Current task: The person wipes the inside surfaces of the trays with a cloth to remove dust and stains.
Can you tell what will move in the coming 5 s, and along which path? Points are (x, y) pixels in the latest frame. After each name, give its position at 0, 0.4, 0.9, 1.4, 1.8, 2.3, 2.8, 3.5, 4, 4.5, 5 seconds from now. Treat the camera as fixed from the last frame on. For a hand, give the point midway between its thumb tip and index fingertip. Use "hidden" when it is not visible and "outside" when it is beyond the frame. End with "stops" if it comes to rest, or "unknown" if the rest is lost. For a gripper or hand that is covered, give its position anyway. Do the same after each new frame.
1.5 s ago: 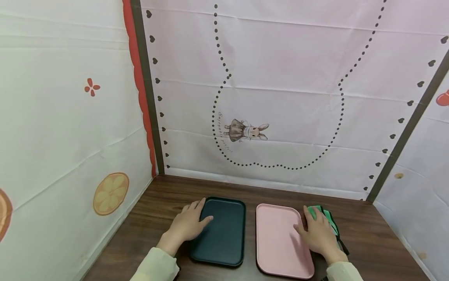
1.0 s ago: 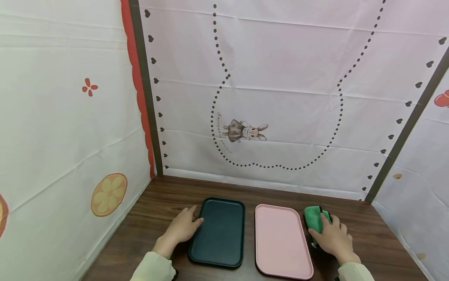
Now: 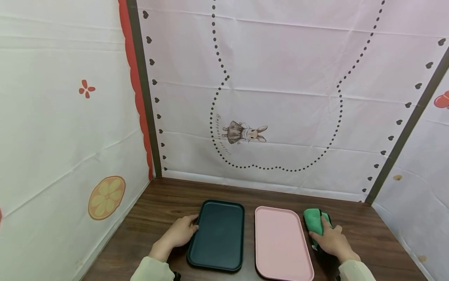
green cloth with black trim: (319, 225) (318, 224) (319, 224) (316, 221) (307, 218) (293, 218) (277, 220) (264, 221) (253, 220) (246, 217) (240, 214)
right hand: (307, 223) (308, 221) (309, 221) (307, 216) (298, 213) (283, 214) (268, 216) (254, 219) (244, 218) (237, 216) (231, 213)

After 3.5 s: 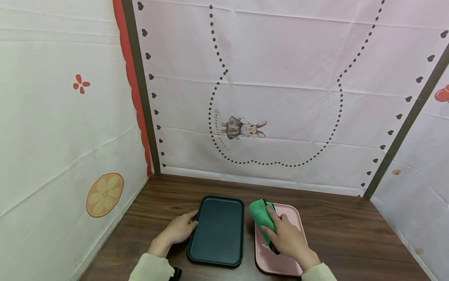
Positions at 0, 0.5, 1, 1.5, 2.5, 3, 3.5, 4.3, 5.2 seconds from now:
green cloth with black trim: (264, 218) (253, 216) (246, 214) (240, 210) (234, 209) (232, 209) (230, 207) (225, 206) (217, 204)
right hand: (254, 215) (244, 214) (237, 212) (230, 209) (226, 208) (224, 209) (221, 209) (216, 207) (208, 206)

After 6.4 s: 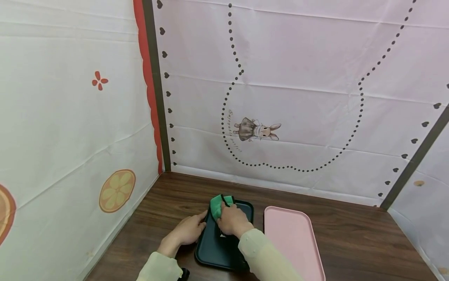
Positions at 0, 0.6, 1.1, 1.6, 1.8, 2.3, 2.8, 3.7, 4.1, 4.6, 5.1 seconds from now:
green cloth with black trim: (220, 207) (218, 209) (217, 213) (217, 216) (216, 218) (215, 221) (215, 225) (212, 232) (211, 236) (209, 240) (210, 240)
right hand: (211, 209) (210, 213) (209, 217) (207, 221) (207, 222) (206, 226) (205, 231) (202, 241) (200, 245) (199, 249) (199, 249)

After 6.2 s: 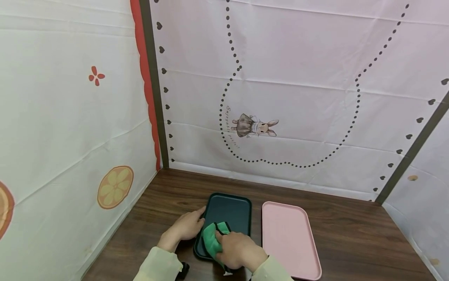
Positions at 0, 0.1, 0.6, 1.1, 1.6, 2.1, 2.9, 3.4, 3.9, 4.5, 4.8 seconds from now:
green cloth with black trim: (214, 237) (215, 238) (220, 239) (227, 239) (232, 241) (233, 240) (234, 232) (234, 225) (234, 220) (235, 214) (236, 212)
right hand: (205, 244) (206, 244) (210, 244) (216, 246) (223, 246) (223, 245) (225, 236) (225, 229) (225, 224) (227, 217) (227, 214)

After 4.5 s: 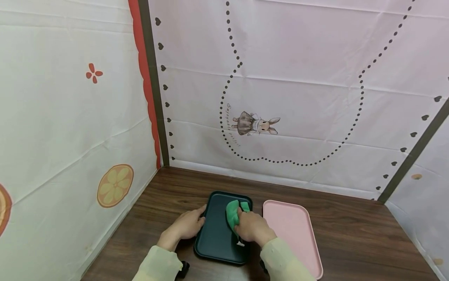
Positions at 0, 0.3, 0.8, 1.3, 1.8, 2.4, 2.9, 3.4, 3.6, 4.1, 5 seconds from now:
green cloth with black trim: (236, 213) (237, 211) (237, 208) (238, 204) (237, 204) (236, 203) (230, 203) (224, 202) (223, 202) (220, 203) (217, 211)
right hand: (227, 216) (228, 213) (229, 210) (229, 206) (227, 206) (226, 206) (220, 205) (214, 205) (213, 205) (210, 207) (208, 215)

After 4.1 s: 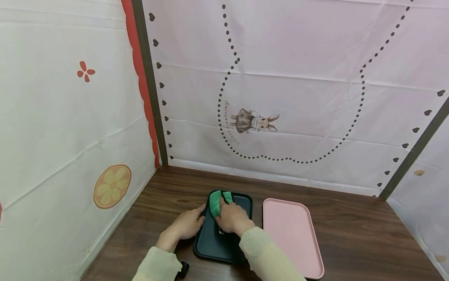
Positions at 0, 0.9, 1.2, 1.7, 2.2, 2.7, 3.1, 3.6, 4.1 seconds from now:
green cloth with black trim: (219, 203) (217, 210) (216, 214) (214, 219) (214, 223) (212, 228) (210, 232) (209, 236) (209, 237)
right hand: (209, 207) (208, 215) (206, 219) (205, 225) (204, 230) (203, 236) (202, 239) (200, 244) (200, 244)

